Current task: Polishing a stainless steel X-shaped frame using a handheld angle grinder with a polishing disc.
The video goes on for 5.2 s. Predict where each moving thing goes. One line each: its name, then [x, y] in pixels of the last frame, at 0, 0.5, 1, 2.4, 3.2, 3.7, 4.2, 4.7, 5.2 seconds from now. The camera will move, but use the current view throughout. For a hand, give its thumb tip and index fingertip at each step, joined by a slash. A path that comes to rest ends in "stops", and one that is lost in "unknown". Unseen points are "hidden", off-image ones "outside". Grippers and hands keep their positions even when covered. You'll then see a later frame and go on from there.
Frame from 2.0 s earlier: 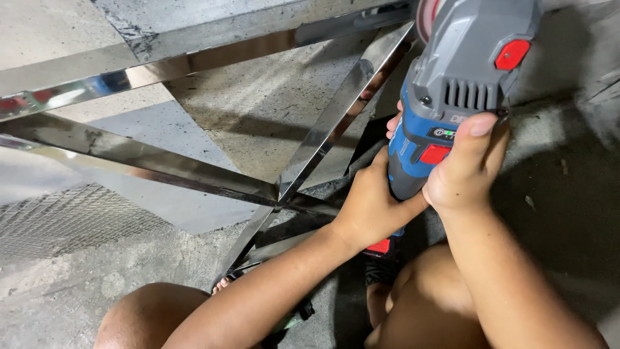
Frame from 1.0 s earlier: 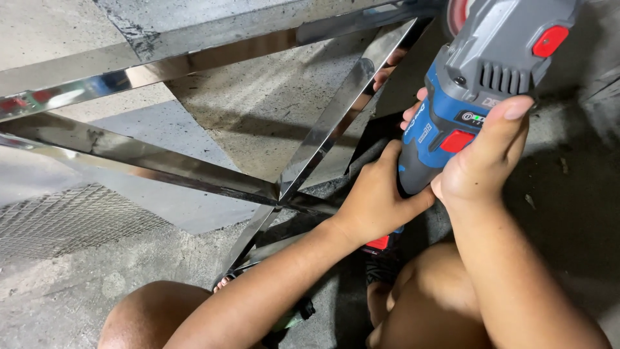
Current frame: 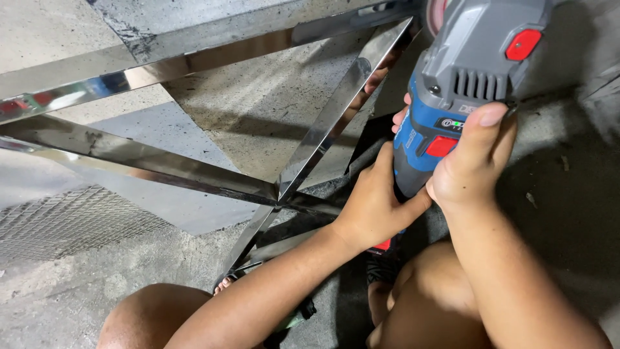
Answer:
blue and gray angle grinder: [446, 107] [448, 107] [447, 109] [441, 112] [454, 104] [439, 110] [453, 101] [466, 93] [503, 118]
left hand: [428, 195]/[405, 155] [428, 196]/[407, 156] [428, 195]/[405, 157] [429, 193]/[407, 153] [428, 196]/[407, 160] [429, 196]/[404, 157] [429, 198]/[406, 158] [434, 196]/[411, 147] [440, 226]/[424, 179]
right hand: [499, 110]/[434, 88] [495, 110]/[438, 89] [506, 118]/[431, 86] [482, 117]/[443, 84] [503, 105]/[448, 79] [481, 118]/[445, 78] [509, 104]/[444, 80] [531, 94]/[465, 67] [603, 121]/[493, 92]

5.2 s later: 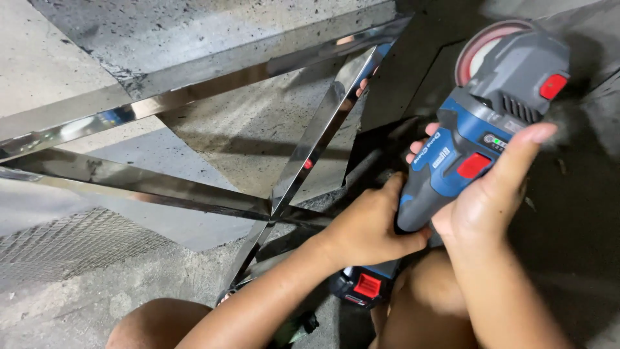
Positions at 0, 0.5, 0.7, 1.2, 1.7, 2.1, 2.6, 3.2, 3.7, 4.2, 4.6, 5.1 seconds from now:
blue and gray angle grinder: [472, 134] [457, 138] [448, 133] [435, 125] [432, 131] [439, 127] [439, 126] [434, 130] [431, 135] [438, 137] [445, 133] [435, 136]
left hand: [421, 238]/[405, 192] [416, 221]/[394, 175] [409, 213]/[385, 162] [413, 203]/[388, 169] [417, 201]/[394, 168] [420, 199]/[394, 169] [422, 200]/[395, 169] [420, 200]/[394, 168] [423, 202]/[399, 166] [426, 203]/[402, 171] [426, 202]/[403, 167] [426, 200]/[398, 168]
right hand: [553, 139]/[461, 109] [522, 146]/[447, 104] [504, 141]/[440, 98] [486, 129]/[445, 89] [470, 134]/[446, 86] [481, 129]/[448, 86] [482, 126]/[451, 86] [477, 130]/[441, 88] [465, 138]/[470, 74] [480, 139]/[443, 94] [487, 131]/[436, 102] [478, 136]/[425, 103]

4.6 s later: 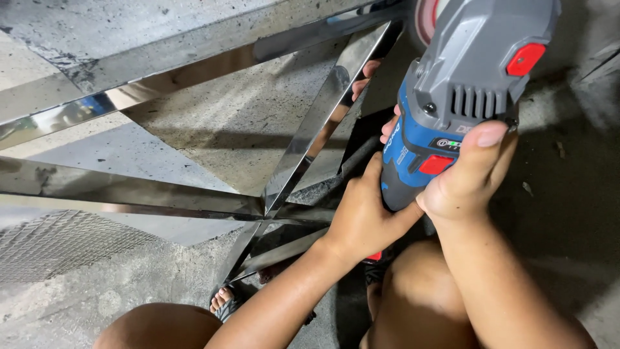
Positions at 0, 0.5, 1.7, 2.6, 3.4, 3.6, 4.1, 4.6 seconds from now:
blue and gray angle grinder: [442, 127] [431, 131] [452, 124] [447, 121] [457, 120] stops
left hand: [422, 202]/[397, 163] [422, 200]/[391, 164] [430, 203]/[401, 163] [431, 202]/[404, 163] [435, 202]/[406, 164] [434, 203]/[406, 161] [433, 203]/[407, 163] [429, 206]/[406, 162]
right hand: [493, 130]/[431, 92] [482, 137]/[418, 94] [515, 126]/[438, 90] [495, 116]/[475, 66] [519, 116]/[476, 78] [516, 117]/[452, 83] [500, 116]/[486, 65] [513, 117]/[451, 84]

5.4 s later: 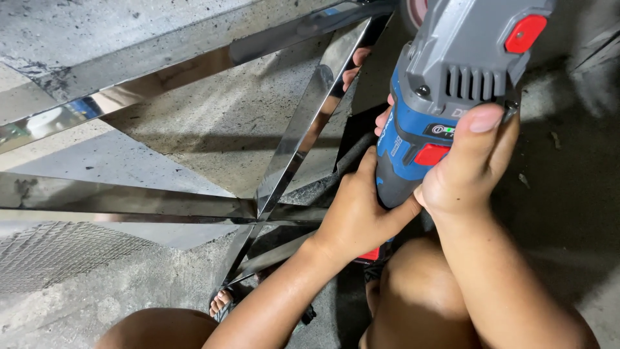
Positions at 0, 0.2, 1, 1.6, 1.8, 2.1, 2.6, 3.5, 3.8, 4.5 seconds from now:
blue and gray angle grinder: [436, 114] [432, 112] [441, 112] [432, 119] [432, 117] [424, 120] [418, 114] [404, 125] [396, 125] [410, 124]
left hand: [420, 199]/[393, 156] [418, 198]/[393, 155] [417, 199]/[388, 162] [420, 201]/[394, 162] [416, 201]/[391, 161] [413, 202]/[390, 161] [407, 203]/[383, 162] [400, 205]/[375, 165] [395, 206]/[371, 168] [405, 205]/[382, 164]
right hand: [484, 110]/[466, 59] [477, 106]/[461, 61] [513, 111]/[433, 74] [478, 112]/[450, 61] [488, 115]/[429, 76] [465, 122]/[454, 61] [448, 123]/[464, 61] [432, 129]/[442, 60] [421, 133]/[431, 62] [438, 129]/[450, 63]

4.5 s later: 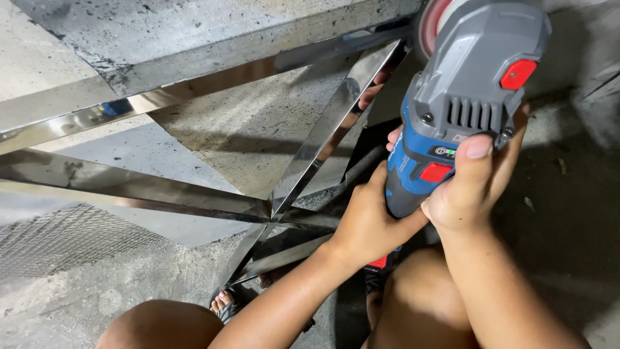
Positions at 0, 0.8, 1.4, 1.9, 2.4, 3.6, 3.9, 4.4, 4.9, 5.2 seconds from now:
blue and gray angle grinder: [441, 136] [434, 139] [430, 142] [410, 147] [445, 138] [450, 140] [440, 143] [415, 149] [427, 145] [435, 142]
left hand: [427, 211]/[406, 172] [426, 211]/[403, 171] [428, 213]/[405, 168] [416, 212]/[393, 171] [434, 216]/[411, 177] [435, 215]/[411, 177] [434, 218]/[412, 178] [418, 214]/[395, 170] [425, 214]/[399, 174] [430, 215]/[403, 173]
right hand: [473, 141]/[485, 84] [470, 144]/[473, 82] [463, 148]/[474, 91] [440, 147]/[439, 83] [483, 144]/[493, 87] [488, 143]/[490, 94] [471, 145]/[483, 97] [439, 155]/[450, 98] [463, 150]/[452, 88] [467, 145]/[473, 93]

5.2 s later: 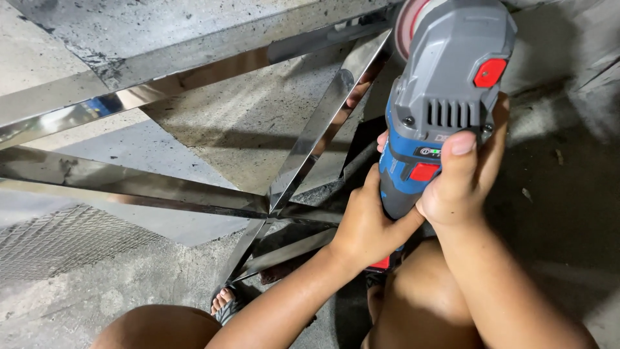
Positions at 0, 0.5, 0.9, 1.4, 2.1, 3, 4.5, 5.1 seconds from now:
blue and gray angle grinder: [427, 136] [402, 147] [400, 148] [421, 141] [391, 153] [411, 141] [396, 151] [402, 147]
left hand: [424, 210]/[397, 168] [411, 208]/[388, 168] [408, 208]/[385, 168] [417, 208]/[392, 171] [404, 207]/[381, 165] [414, 207]/[392, 162] [408, 211]/[384, 169] [405, 212]/[381, 173]
right hand: [457, 138]/[463, 86] [421, 148]/[429, 87] [422, 151]/[425, 90] [445, 145]/[454, 85] [408, 157]/[415, 91] [436, 141]/[442, 84] [416, 152]/[423, 94] [425, 151]/[424, 93]

